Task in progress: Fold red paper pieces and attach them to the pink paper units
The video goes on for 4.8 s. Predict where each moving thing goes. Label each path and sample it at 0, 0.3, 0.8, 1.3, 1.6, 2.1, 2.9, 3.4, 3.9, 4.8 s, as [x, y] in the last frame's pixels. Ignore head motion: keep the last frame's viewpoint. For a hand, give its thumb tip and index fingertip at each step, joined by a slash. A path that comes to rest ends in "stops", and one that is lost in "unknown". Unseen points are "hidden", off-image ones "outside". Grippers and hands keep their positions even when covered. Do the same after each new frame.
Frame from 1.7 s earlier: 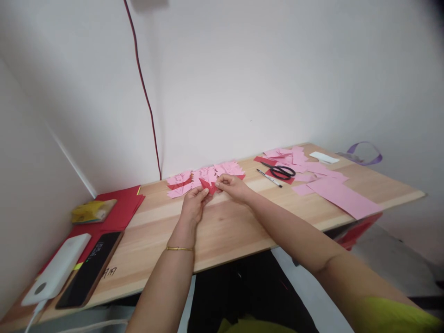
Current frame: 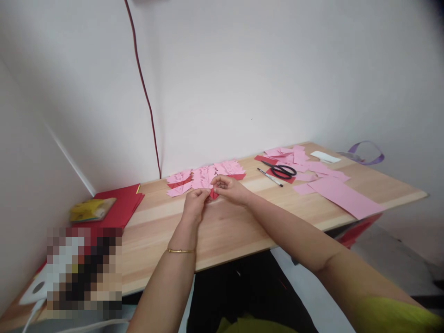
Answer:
right hand: [215, 190]/[213, 186] [216, 185]/[217, 190] [216, 190]/[217, 193] [215, 191]/[216, 194] [214, 190]/[216, 194] [213, 190]/[214, 193] [211, 191]/[213, 194] [211, 191]/[214, 195] [213, 190]/[211, 189] [213, 191]/[214, 196]

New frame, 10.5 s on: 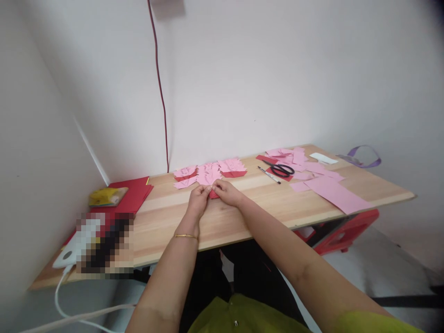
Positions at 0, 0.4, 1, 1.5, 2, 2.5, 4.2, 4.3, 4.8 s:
small folded red paper piece: [213, 194] [212, 191] [213, 190] [212, 193] [213, 187] [210, 187] [204, 185] stops

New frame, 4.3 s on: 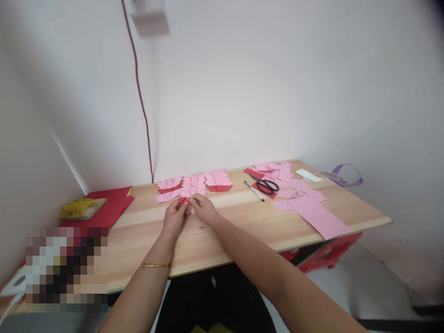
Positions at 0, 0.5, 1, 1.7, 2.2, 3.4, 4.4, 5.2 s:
small folded red paper piece: [185, 201] [186, 202] [187, 198] [187, 192] [191, 198] [189, 195] stops
left hand: [189, 203]/[188, 201] [192, 204]/[191, 203] [193, 199]/[190, 201] [192, 195]/[191, 197] [188, 195]/[187, 197] [190, 197]/[188, 192] [189, 196]/[186, 196] [177, 190]/[176, 191]
right hand: [190, 200]/[190, 204] [192, 200]/[192, 201] [191, 202]/[193, 196] [189, 191]/[191, 193] [190, 194]/[192, 196] [191, 198]/[194, 196] stops

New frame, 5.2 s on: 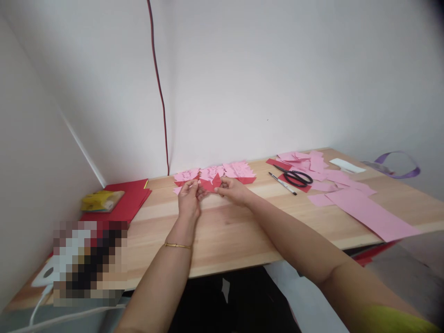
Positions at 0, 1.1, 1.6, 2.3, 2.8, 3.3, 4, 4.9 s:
small folded red paper piece: [210, 185] [210, 186] [209, 184] [207, 186] [212, 185] [213, 187] [218, 190] [216, 190]
left hand: [199, 181]/[196, 182] [209, 185]/[208, 185] [200, 184]/[198, 185] [209, 187]/[203, 182] [207, 185]/[203, 184] [206, 189]/[205, 189] [208, 193]/[210, 191] [210, 193]/[209, 193]
right hand: [215, 189]/[220, 190] [215, 184]/[218, 187] [217, 182]/[223, 184] [215, 184]/[218, 185] [224, 179]/[224, 177] [227, 181]/[225, 180] [227, 179]/[228, 178] [224, 186]/[225, 188]

